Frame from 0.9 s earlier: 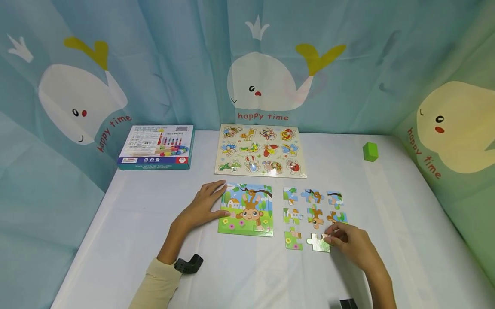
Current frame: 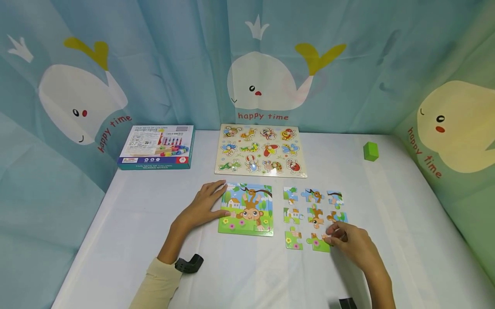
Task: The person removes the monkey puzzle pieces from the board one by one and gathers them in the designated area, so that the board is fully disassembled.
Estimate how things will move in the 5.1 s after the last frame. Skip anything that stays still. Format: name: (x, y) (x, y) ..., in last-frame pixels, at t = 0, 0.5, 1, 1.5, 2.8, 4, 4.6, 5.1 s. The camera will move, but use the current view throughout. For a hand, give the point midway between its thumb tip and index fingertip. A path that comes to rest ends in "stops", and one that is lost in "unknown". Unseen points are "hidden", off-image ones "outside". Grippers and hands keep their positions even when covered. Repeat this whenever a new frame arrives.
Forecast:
green jigsaw corner piece: (265, 227) (265, 227) (265, 227) (262, 227) (263, 224) (268, 217) (332, 228) (348, 244)
right hand: (336, 239) (324, 224) (271, 219) (268, 221) (268, 222) (280, 210) (344, 219) (362, 238)

